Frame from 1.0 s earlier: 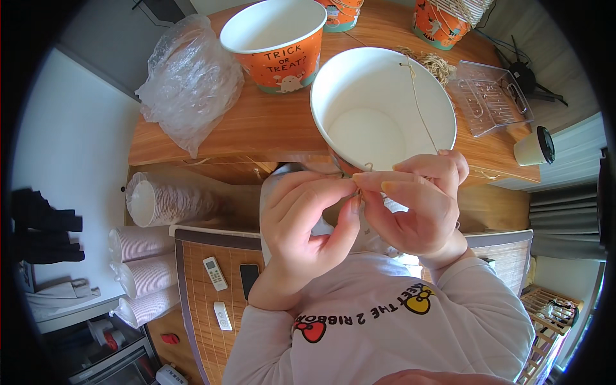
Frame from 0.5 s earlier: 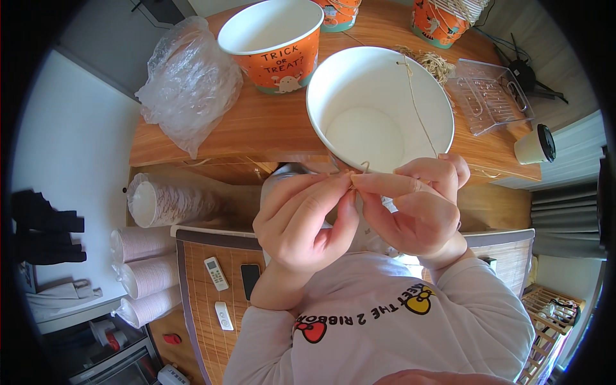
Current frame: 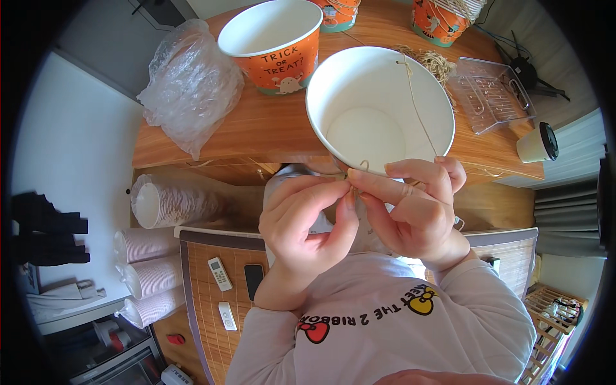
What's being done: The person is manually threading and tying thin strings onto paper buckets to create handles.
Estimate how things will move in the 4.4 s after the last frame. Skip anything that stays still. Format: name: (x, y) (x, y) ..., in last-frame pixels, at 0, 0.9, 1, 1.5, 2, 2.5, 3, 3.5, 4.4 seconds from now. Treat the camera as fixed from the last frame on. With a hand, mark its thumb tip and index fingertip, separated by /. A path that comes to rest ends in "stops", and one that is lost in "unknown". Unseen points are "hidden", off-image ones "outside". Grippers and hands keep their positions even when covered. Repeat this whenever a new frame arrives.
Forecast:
orange Halloween paper bucket: (379, 113) (378, 114) (379, 115) (377, 115) (371, 117) (365, 115) (369, 114) (368, 109) (389, 137)
thin twine handle string: (424, 127) (433, 150) (434, 152) (443, 154) (446, 149) (442, 142) (436, 153) (430, 152) hidden
left hand: (345, 193)/(344, 184) (359, 198)/(364, 191) (358, 196)/(361, 190) (358, 196)/(361, 184) (363, 195)/(360, 187) (366, 194)/(364, 188) (364, 194)/(359, 191) (373, 210)/(370, 195) (344, 217)/(338, 218)
right hand: (366, 190)/(396, 204) (380, 193)/(406, 214) (385, 192)/(411, 212) (377, 197)/(404, 197) (370, 195)/(394, 196) (371, 203)/(395, 198) (377, 210)/(407, 209) (381, 209)/(405, 204) (465, 134)/(447, 104)

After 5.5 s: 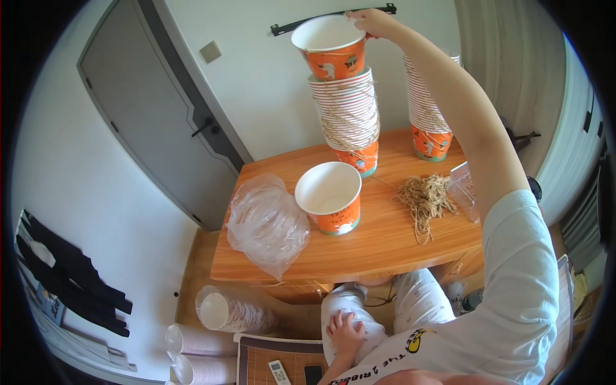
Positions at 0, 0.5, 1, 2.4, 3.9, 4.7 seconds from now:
orange Halloween paper bucket: (331, 47) (340, 70) (338, 76) hidden hidden hidden
orange Halloween paper bucket: (329, 197) (329, 197) (329, 197) (341, 208) (373, 233) (367, 236)
left hand: (360, 324)/(351, 316) (361, 322)/(355, 315) (361, 322)/(355, 315) (357, 320)/(351, 311) (388, 272)/(333, 253) (386, 277)/(340, 259)
right hand: (356, 24)/(347, 15) (343, 48)/(351, 43) (307, 79)/(325, 68) (366, 220)/(360, 212) (422, 245)/(419, 235) (442, 263)/(441, 254)

